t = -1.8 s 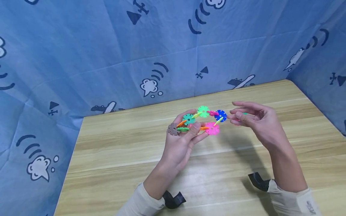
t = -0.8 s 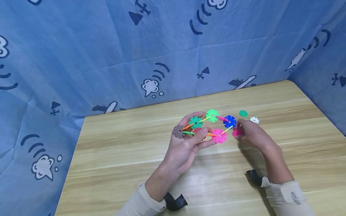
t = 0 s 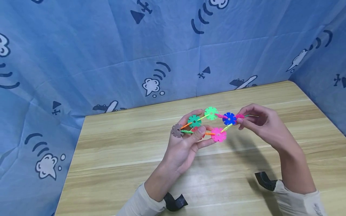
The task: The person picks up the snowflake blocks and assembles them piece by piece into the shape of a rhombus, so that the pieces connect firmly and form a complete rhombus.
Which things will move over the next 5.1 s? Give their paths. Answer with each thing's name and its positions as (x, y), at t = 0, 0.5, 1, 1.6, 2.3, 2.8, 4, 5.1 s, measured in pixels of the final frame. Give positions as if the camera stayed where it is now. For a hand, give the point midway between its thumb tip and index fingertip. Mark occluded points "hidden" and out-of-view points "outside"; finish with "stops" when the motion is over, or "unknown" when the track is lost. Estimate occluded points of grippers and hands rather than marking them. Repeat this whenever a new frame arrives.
magenta snowflake block: (240, 118) (240, 120) (241, 115) (242, 114) (237, 114) (234, 112) (234, 115) (236, 116)
right hand: (243, 120) (247, 121) (247, 120) (249, 117) (244, 117) (242, 115) (242, 115) (247, 127)

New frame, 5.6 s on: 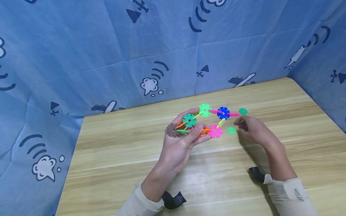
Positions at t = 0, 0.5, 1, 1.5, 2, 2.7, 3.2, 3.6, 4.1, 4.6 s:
magenta snowflake block: (234, 115) (234, 115) (228, 112) (225, 111) (225, 111) (225, 112) (229, 110) (231, 110) (231, 112) (232, 114)
light green snowflake block: (231, 130) (233, 131) (231, 119) (232, 113) (234, 114) (235, 115) (237, 114) (239, 113) (240, 115) (240, 117)
left hand: (207, 118) (207, 117) (201, 114) (200, 113) (199, 112) (199, 113) (204, 116) (207, 118) (210, 121) (211, 122)
right hand: (241, 128) (237, 130) (236, 119) (237, 114) (240, 115) (242, 115) (242, 114) (244, 113) (243, 114) (244, 116)

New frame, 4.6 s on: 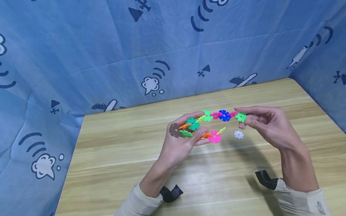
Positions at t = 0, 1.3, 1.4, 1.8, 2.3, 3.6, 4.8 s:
magenta snowflake block: (234, 114) (234, 118) (233, 118) (232, 118) (230, 120) (225, 121) (222, 118)
light green snowflake block: (241, 117) (241, 121) (240, 121) (239, 122) (237, 124) (233, 125) (229, 123)
right hand: (246, 116) (244, 120) (244, 120) (242, 121) (241, 124) (236, 125) (232, 121)

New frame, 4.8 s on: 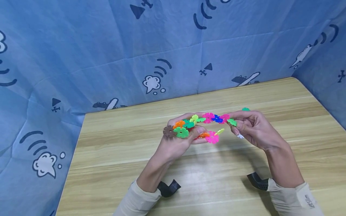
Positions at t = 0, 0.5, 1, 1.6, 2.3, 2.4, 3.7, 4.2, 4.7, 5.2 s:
multicolored snowflake block assembly: (198, 127) (198, 127) (197, 127) (196, 125) (199, 128) (199, 128) (203, 124) (202, 122) (198, 120) (199, 120)
magenta snowflake block: (225, 118) (225, 119) (223, 118) (222, 119) (225, 122) (225, 122) (231, 113) (227, 108) (222, 104) (223, 105)
light green snowflake block: (232, 122) (232, 123) (231, 122) (230, 122) (233, 126) (233, 125) (241, 114) (237, 109) (232, 105) (233, 104)
white snowflake block: (241, 136) (241, 136) (241, 136) (241, 136) (241, 136) (241, 136) (238, 135) (237, 122) (237, 114) (245, 114)
left hand: (212, 123) (211, 123) (210, 122) (209, 121) (212, 124) (212, 124) (213, 120) (212, 118) (209, 115) (210, 115)
right hand: (235, 121) (236, 122) (232, 122) (232, 121) (236, 125) (236, 125) (244, 137) (239, 124) (244, 117) (245, 118)

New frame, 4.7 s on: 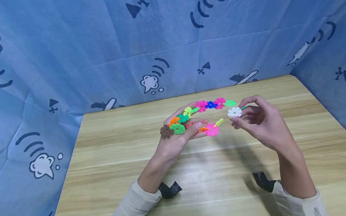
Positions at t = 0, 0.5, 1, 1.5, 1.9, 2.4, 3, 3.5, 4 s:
multicolored snowflake block assembly: (196, 119) (196, 119) (196, 118) (199, 119) (199, 119) (202, 120) (206, 123) (210, 126) (211, 127)
magenta snowflake block: (220, 103) (221, 103) (220, 101) (223, 101) (223, 100) (225, 101) (229, 102) (232, 103) (226, 101)
light green snowflake block: (230, 103) (231, 103) (231, 100) (233, 101) (234, 100) (236, 100) (235, 101) (237, 102) (230, 98)
white snowflake block: (235, 112) (243, 112) (235, 112) (232, 114) (240, 111) (243, 107) (239, 109) (239, 112) (233, 107)
left hand: (207, 114) (208, 114) (207, 114) (210, 114) (210, 114) (212, 115) (217, 119) (222, 123) (223, 123)
right hand: (242, 116) (243, 116) (238, 116) (238, 116) (246, 111) (250, 107) (245, 109) (244, 111) (238, 109)

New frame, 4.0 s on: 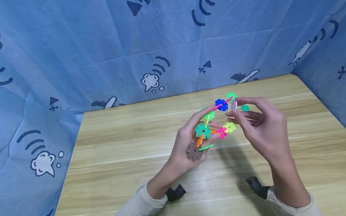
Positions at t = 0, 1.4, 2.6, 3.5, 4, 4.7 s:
multicolored snowflake block assembly: (212, 126) (212, 126) (200, 115) (208, 115) (208, 114) (211, 116)
magenta snowflake block: (228, 100) (235, 104) (221, 93) (226, 91) (226, 96) (215, 82)
light green snowflake block: (231, 97) (243, 105) (231, 89) (237, 86) (237, 93) (220, 77)
white snowflake block: (234, 106) (240, 109) (226, 96) (233, 91) (233, 96) (223, 84)
left hand: (223, 122) (222, 122) (208, 110) (213, 114) (204, 108) (213, 120)
right hand: (239, 108) (246, 109) (233, 114) (238, 108) (242, 108) (242, 112)

